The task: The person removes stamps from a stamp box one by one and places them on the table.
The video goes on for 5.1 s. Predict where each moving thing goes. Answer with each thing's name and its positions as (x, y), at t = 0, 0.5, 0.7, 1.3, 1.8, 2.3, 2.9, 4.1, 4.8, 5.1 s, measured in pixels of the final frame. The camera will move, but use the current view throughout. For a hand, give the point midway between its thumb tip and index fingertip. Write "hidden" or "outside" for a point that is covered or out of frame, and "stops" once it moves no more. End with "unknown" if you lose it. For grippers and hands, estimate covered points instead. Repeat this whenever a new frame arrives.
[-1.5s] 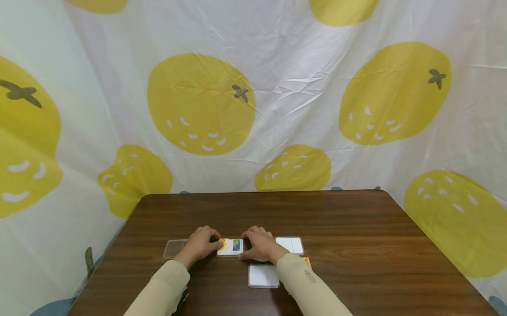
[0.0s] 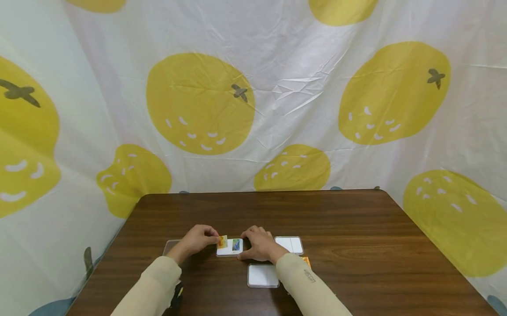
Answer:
orange and yellow stamp: (222, 241) (218, 241) (218, 242) (217, 248) (214, 253) (214, 261) (214, 267) stops
left hand: (223, 235) (220, 234) (219, 235) (218, 241) (216, 245) (216, 252) (216, 259) (214, 258) (216, 255) (217, 252)

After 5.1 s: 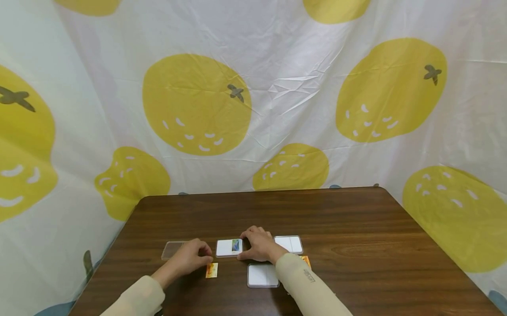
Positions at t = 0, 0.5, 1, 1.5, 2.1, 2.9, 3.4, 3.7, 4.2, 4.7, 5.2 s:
left hand: (217, 252) (221, 246) (226, 240) (230, 236) (234, 231) stops

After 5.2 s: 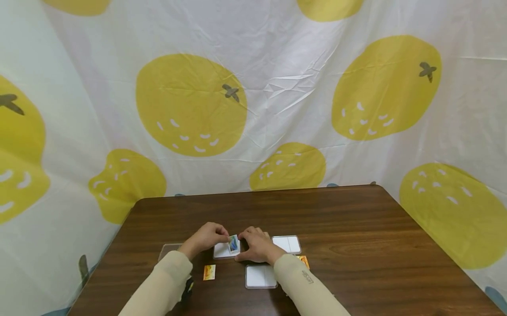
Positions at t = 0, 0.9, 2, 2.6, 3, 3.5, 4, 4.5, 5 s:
blue and green stamp: (233, 243) (228, 243) (221, 251) (220, 259) (221, 266) (221, 270) stops
left hand: (233, 235) (228, 235) (222, 242) (221, 250) (222, 255) stops

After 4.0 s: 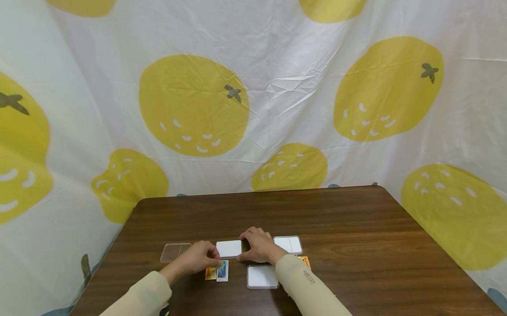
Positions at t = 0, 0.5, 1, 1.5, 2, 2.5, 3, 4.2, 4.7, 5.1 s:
left hand: (225, 258) (224, 258) (225, 257) (223, 253) (220, 250) (205, 244) (190, 241) (181, 248) (183, 247) (187, 243)

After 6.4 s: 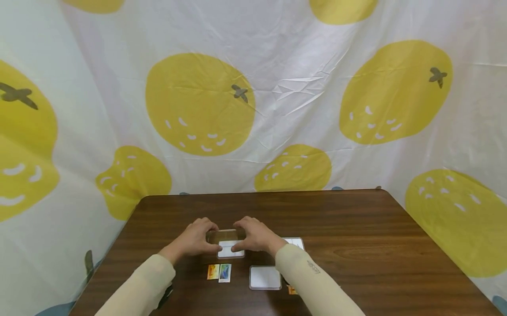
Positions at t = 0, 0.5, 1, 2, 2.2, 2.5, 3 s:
clear plastic box lid: (224, 239) (228, 241) (230, 245) (231, 248) (230, 248) (231, 249) hidden
left hand: (225, 235) (227, 237) (228, 241) (229, 244) stops
right hand: (237, 233) (239, 236) (242, 240) stops

